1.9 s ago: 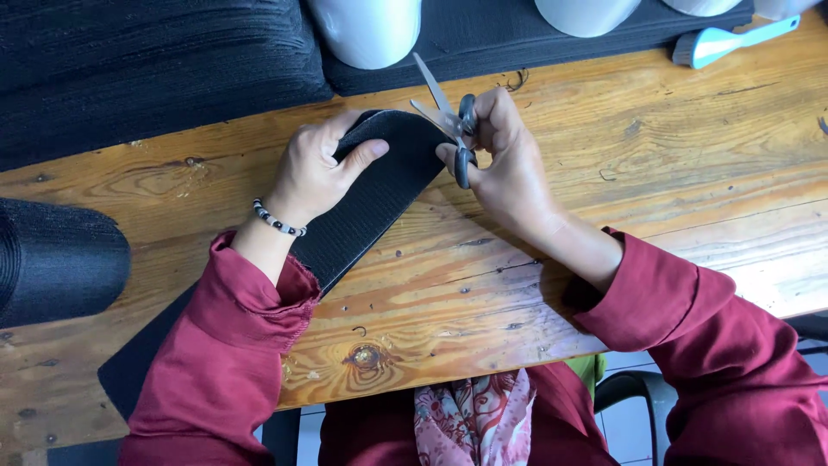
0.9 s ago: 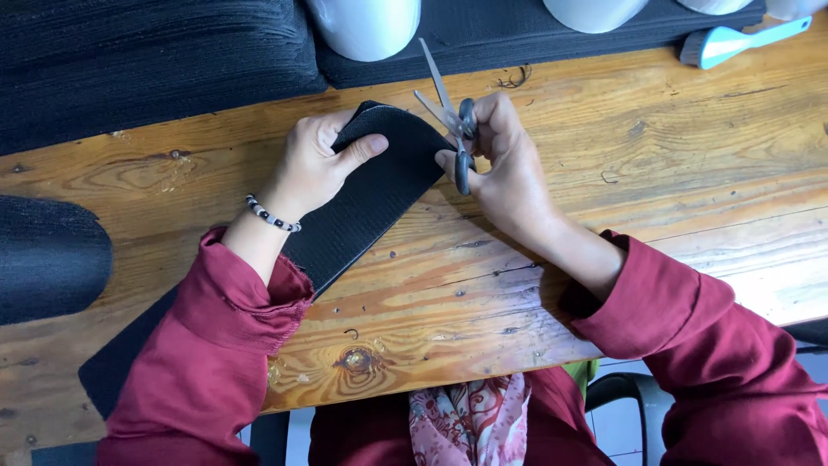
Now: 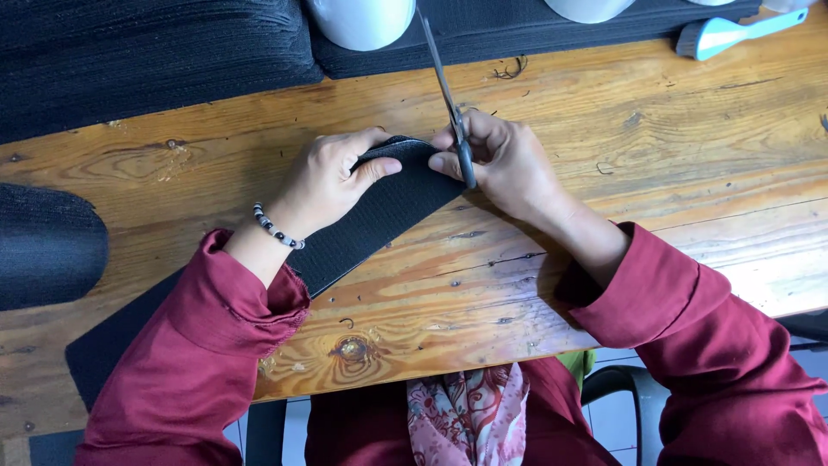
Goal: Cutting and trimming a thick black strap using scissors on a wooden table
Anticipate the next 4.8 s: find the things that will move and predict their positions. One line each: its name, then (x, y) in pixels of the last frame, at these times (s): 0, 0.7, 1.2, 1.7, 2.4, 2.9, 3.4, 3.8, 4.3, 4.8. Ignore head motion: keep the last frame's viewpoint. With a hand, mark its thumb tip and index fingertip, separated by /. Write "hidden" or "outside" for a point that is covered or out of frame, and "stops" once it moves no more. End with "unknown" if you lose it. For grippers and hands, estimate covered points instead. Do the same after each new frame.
black-handled scissors: (457, 122) (461, 129) (457, 128) (459, 127) (456, 126) (458, 118) (471, 118) (474, 115) (477, 111) (469, 119)
thick black strap piece: (339, 241) (340, 242) (341, 243) (344, 242) (342, 240) (338, 236) (333, 233) (330, 229) (329, 229) (313, 219)
left hand: (395, 158)/(394, 151) (401, 162)/(389, 153) (398, 159)/(387, 156) (396, 153)/(389, 153) (395, 152)/(388, 151) (400, 163)/(374, 149) (380, 145)/(365, 143) (372, 139)/(353, 141) (374, 149)/(351, 138) (353, 124)/(331, 112)

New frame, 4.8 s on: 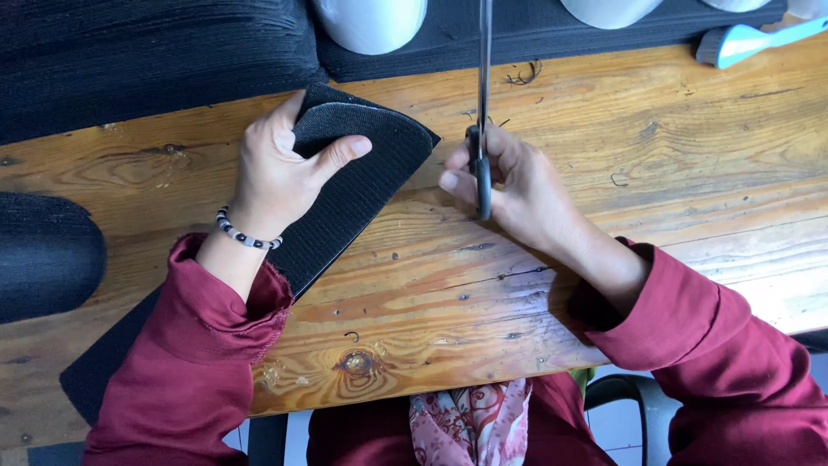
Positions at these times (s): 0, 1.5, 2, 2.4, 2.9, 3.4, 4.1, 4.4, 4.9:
black-handled scissors: (481, 129) (447, 169) (445, 168) (440, 171) stops
thick black strap piece: (318, 233) (299, 239) stops
left hand: (360, 134)/(337, 121) (341, 126)/(325, 115) (342, 123)/(328, 114) (343, 126)/(326, 118) (351, 133)/(333, 121) (350, 130)/(331, 119) (344, 127)/(338, 103) stops
right hand: (443, 181)/(453, 162) (427, 214)/(437, 197) (426, 214)/(437, 195) (426, 218)/(436, 200) (427, 213)/(437, 199) stops

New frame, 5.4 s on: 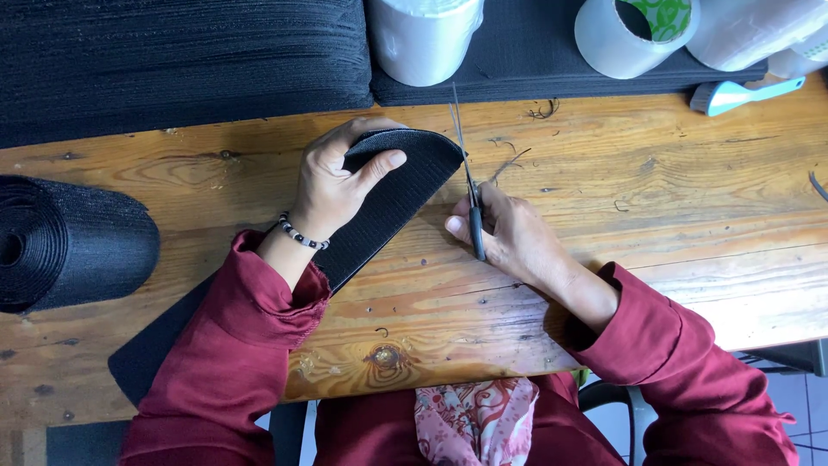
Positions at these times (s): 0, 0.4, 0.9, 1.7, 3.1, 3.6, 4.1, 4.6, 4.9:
right hand: (453, 223)/(462, 216) (452, 225)/(461, 222) (451, 224)/(459, 227) stops

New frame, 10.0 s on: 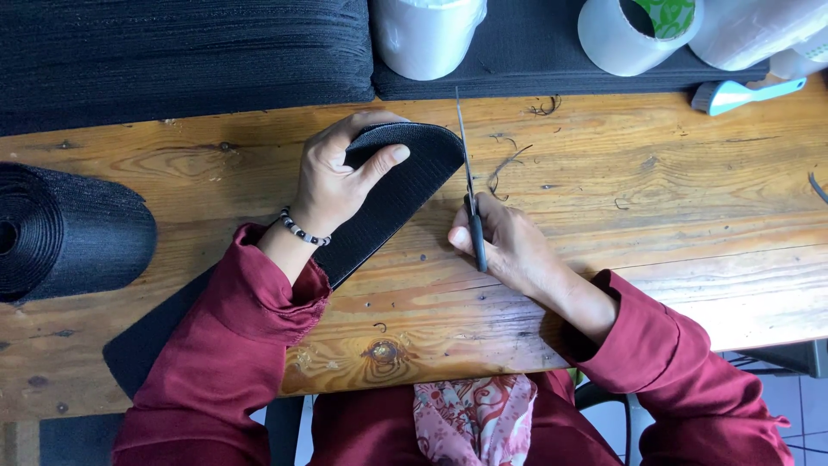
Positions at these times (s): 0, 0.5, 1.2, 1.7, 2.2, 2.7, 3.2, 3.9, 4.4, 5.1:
black-handled scissors: (470, 189) (471, 187) (471, 187) (471, 187) (471, 186) (474, 183) (473, 184) (474, 184) (475, 183) (493, 192)
right hand: (456, 232)/(461, 231) (451, 228)/(458, 229) (452, 228)/(459, 230) (455, 226)/(461, 231) (451, 227)/(462, 234) (451, 225)/(461, 230) (451, 224)/(461, 229) (456, 225)/(467, 230) (460, 223)/(473, 227) (476, 238)/(497, 227)

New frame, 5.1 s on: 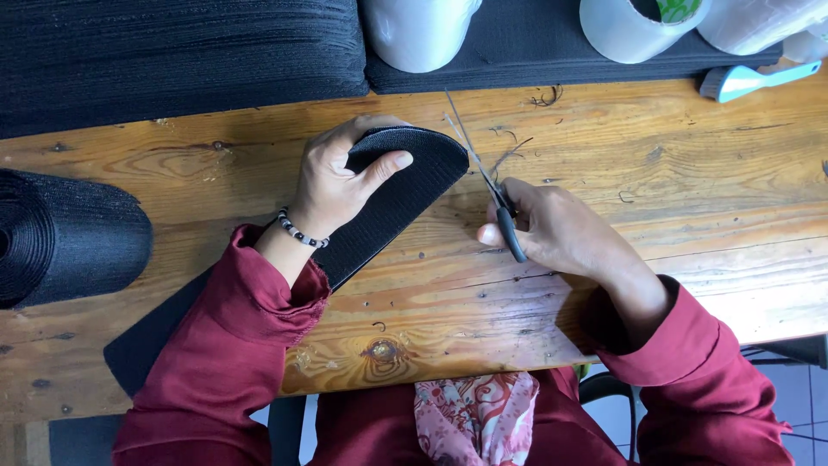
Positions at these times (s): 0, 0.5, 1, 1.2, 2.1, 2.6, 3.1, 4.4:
black-handled scissors: (492, 188) (490, 188) (491, 188) (491, 188) (481, 193) (473, 190) (471, 188) (481, 153)
left hand: (404, 151)/(400, 128) (410, 154)/(406, 132) (412, 157)/(408, 134) (411, 157)/(407, 133) (402, 148)/(395, 123) (401, 146)/(395, 123) (402, 147)/(395, 125) (398, 126)/(400, 127)
right hand: (475, 235)/(497, 224) (476, 236)/(505, 220) (476, 238)/(507, 219) (477, 240)/(507, 221) (465, 236)/(483, 224) (460, 236)/(476, 224) (456, 234)/(468, 226) (443, 182)/(462, 186)

